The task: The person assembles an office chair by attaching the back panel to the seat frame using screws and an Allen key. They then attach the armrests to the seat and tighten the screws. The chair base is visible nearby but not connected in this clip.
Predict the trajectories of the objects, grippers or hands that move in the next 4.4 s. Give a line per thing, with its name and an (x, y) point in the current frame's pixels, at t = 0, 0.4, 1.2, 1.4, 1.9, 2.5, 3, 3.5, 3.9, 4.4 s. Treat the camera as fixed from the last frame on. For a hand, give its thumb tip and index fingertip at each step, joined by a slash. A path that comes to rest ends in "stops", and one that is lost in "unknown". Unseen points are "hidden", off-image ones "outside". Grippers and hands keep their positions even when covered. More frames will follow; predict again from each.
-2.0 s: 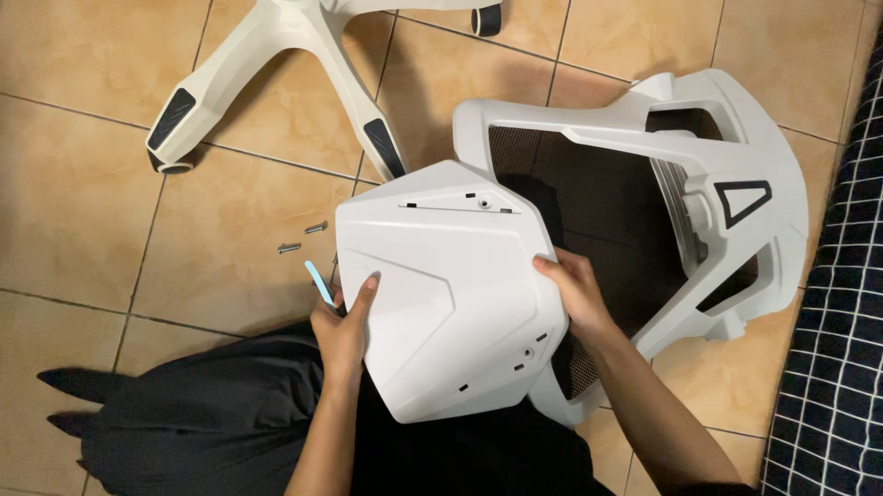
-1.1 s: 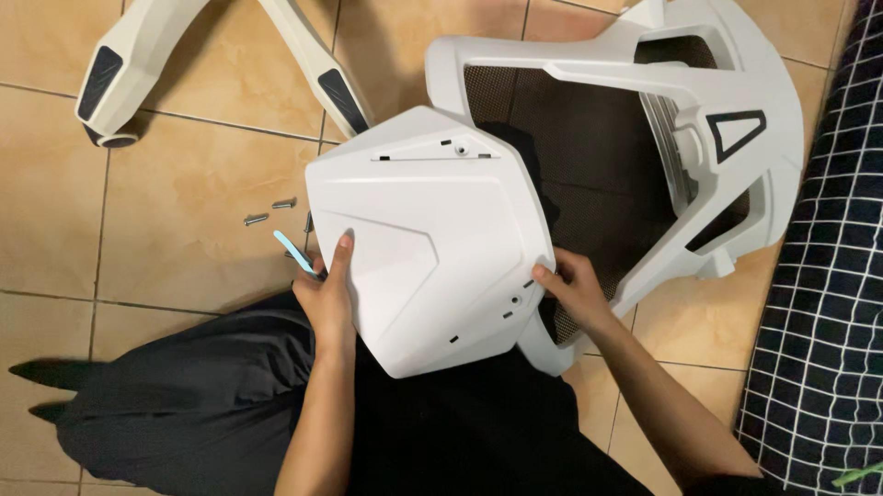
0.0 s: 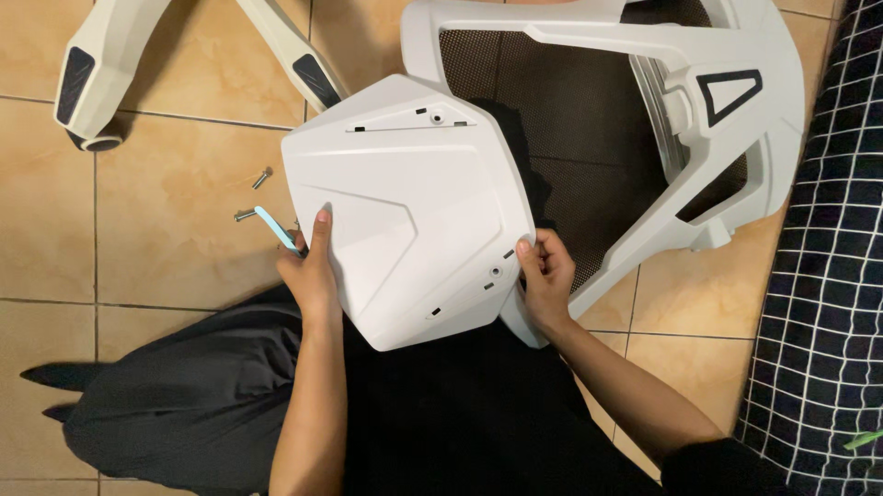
white plastic back panel: (407, 212) (408, 212) (424, 228) (411, 242) (427, 231) (399, 237) (389, 228) (425, 238) (423, 236) (433, 231)
light blue slim tool: (276, 229) (277, 229) (290, 245) (277, 274) (277, 247) (293, 210) (255, 253) (289, 240) (289, 248) (297, 231)
left hand: (323, 214)/(312, 240) (323, 214)/(314, 238) (344, 230)/(325, 263) (329, 250)/(311, 287) (314, 236)/(302, 226) (354, 211)/(304, 222) (316, 231)/(295, 240) (349, 240)/(340, 227) (344, 237)/(336, 231) (351, 224)/(345, 219)
right hand: (521, 244)/(515, 247) (524, 240)/(516, 240) (498, 184)/(499, 187) (480, 193)/(480, 194) (552, 130)/(542, 119) (476, 155)/(494, 137) (456, 210)/(493, 211) (509, 172)/(510, 160) (499, 180)/(500, 173) (500, 186)/(498, 182)

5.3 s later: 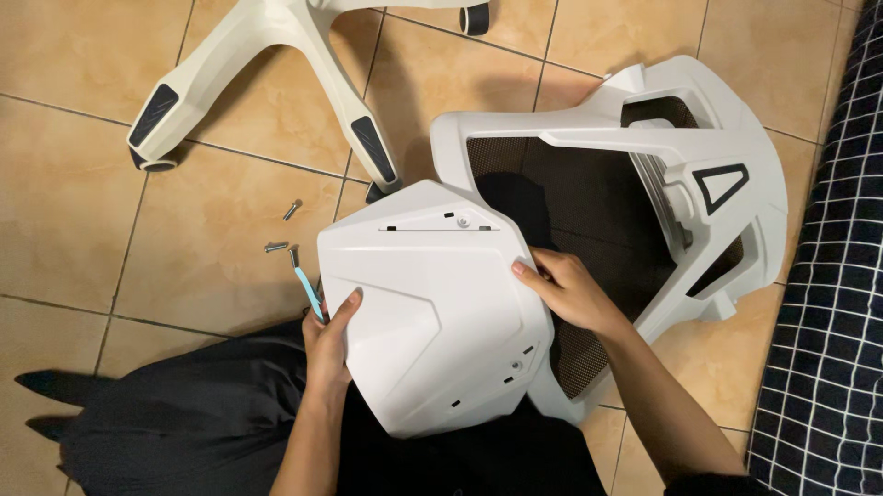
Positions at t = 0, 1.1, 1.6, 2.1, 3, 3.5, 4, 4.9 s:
right hand: (517, 267)/(510, 263) (510, 280)/(511, 278) (548, 242)/(530, 242) (496, 212)/(508, 204) (460, 233)/(457, 222) (476, 220)/(470, 209) (474, 222)/(492, 223) (560, 273)/(543, 261)

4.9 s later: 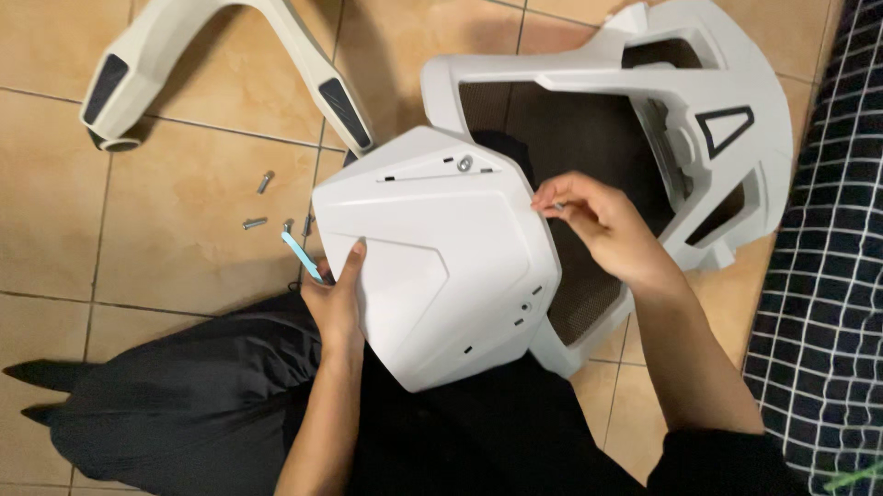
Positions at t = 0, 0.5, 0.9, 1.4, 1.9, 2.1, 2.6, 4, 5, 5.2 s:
white plastic back panel: (436, 258) (436, 251) (437, 252) (437, 251) (438, 253) (438, 254) (435, 260) (424, 272) stops
silver screw with washer: (556, 207) (544, 310) (533, 310) (541, 315) (530, 309) (529, 308) (527, 315) (509, 319) stops
silver Allen key: hidden hidden hidden hidden hidden hidden hidden hidden (427, 263) (473, 176)
left hand: (360, 246)/(347, 254) (363, 241)/(338, 249) (363, 242)/(342, 259) (362, 241)/(341, 259) (364, 242)/(342, 256) (362, 245)/(342, 253) (357, 252)/(337, 268) (334, 203)/(333, 199) (410, 274)/(402, 254) (406, 251)/(391, 234)
right hand: (562, 215)/(544, 203) (551, 314)/(538, 303) (541, 314)/(535, 304) (544, 318)/(539, 306) (537, 317)/(561, 289) (528, 309)/(534, 276) (529, 319)/(523, 299) (437, 276)/(430, 257) (452, 264)/(449, 250) (495, 176)/(492, 170)

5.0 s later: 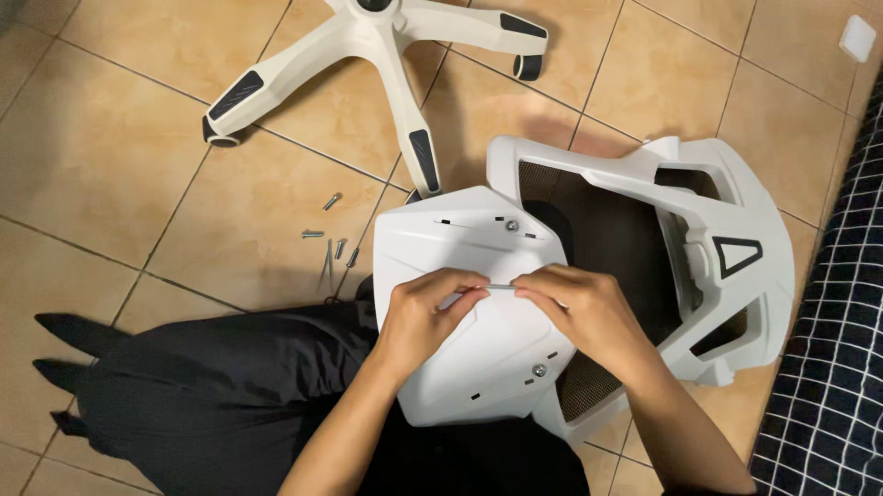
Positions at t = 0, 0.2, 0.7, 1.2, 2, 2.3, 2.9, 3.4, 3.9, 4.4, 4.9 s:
white plastic back panel: (472, 309) (472, 309) (472, 309) (481, 305) (480, 305) (483, 301) stops
silver Allen key: (499, 288) (550, 228) (541, 216) (531, 237) (529, 205) (547, 227) (547, 223) (548, 219) (512, 224) (542, 215) (569, 210)
left hand: (485, 293)/(483, 274) (478, 276)/(470, 258) (470, 270)/(468, 258) (508, 251)/(505, 237) (471, 241)/(465, 230) (453, 243)/(446, 232) (438, 242)/(381, 210) (450, 252)/(414, 207) (465, 263)/(441, 223) (462, 264)/(439, 225) (494, 264)/(487, 248)
right hand: (519, 295)/(518, 282) (569, 232)/(567, 227) (567, 216)/(563, 211) (537, 267)/(540, 254) (531, 175)/(544, 171) (573, 254)/(565, 230) (486, 211)/(488, 204) (569, 232)/(569, 215) (502, 261)/(483, 237) (566, 227)/(558, 207) (558, 245)/(559, 234)

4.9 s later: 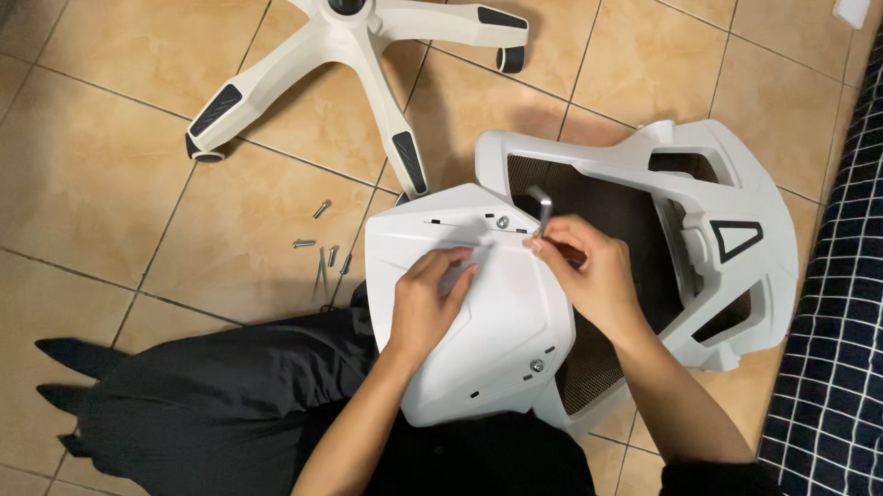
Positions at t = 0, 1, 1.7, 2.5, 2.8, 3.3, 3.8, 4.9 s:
silver Allen key: (544, 209) (507, 223) hidden hidden hidden hidden (510, 226) hidden
left hand: (473, 270)/(465, 254) (502, 228)/(497, 220) (502, 233)/(501, 223) (500, 232)/(500, 221) (501, 232)/(499, 220) (498, 232)/(497, 220) (500, 248)/(487, 198) (499, 249)/(486, 201)
right hand: (535, 246)/(536, 235) (533, 230)/(512, 180) (503, 229)/(534, 243) (515, 225)/(526, 193) (521, 219)/(536, 214) (523, 229)/(541, 222) (526, 230)/(512, 199) (521, 230)/(534, 226)

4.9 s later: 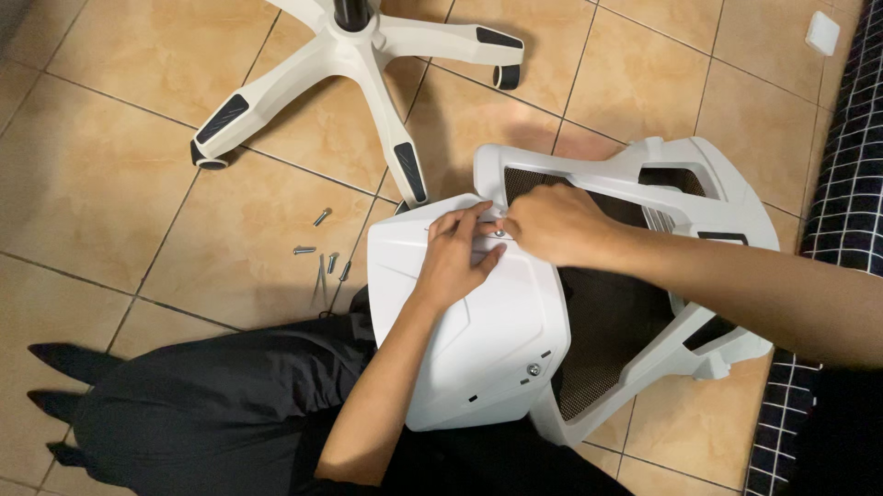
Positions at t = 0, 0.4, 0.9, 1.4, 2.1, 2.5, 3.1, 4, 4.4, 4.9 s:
left hand: (500, 250)/(488, 205) (499, 251)/(488, 207) (501, 250)/(489, 209) (499, 251)/(489, 209) (500, 249)/(489, 209) (499, 250)/(488, 210) (501, 251)/(490, 211) (501, 252)/(490, 209) (500, 252)/(489, 211) (503, 247)/(493, 228)
right hand: (521, 232)/(533, 229) (535, 218)/(539, 212) (518, 225)/(544, 236) (513, 233)/(538, 221) (514, 223)/(539, 231) (534, 226)/(531, 216) (511, 228)/(528, 221) (520, 226)/(533, 218) (516, 230)/(502, 207) (513, 241)/(522, 220)

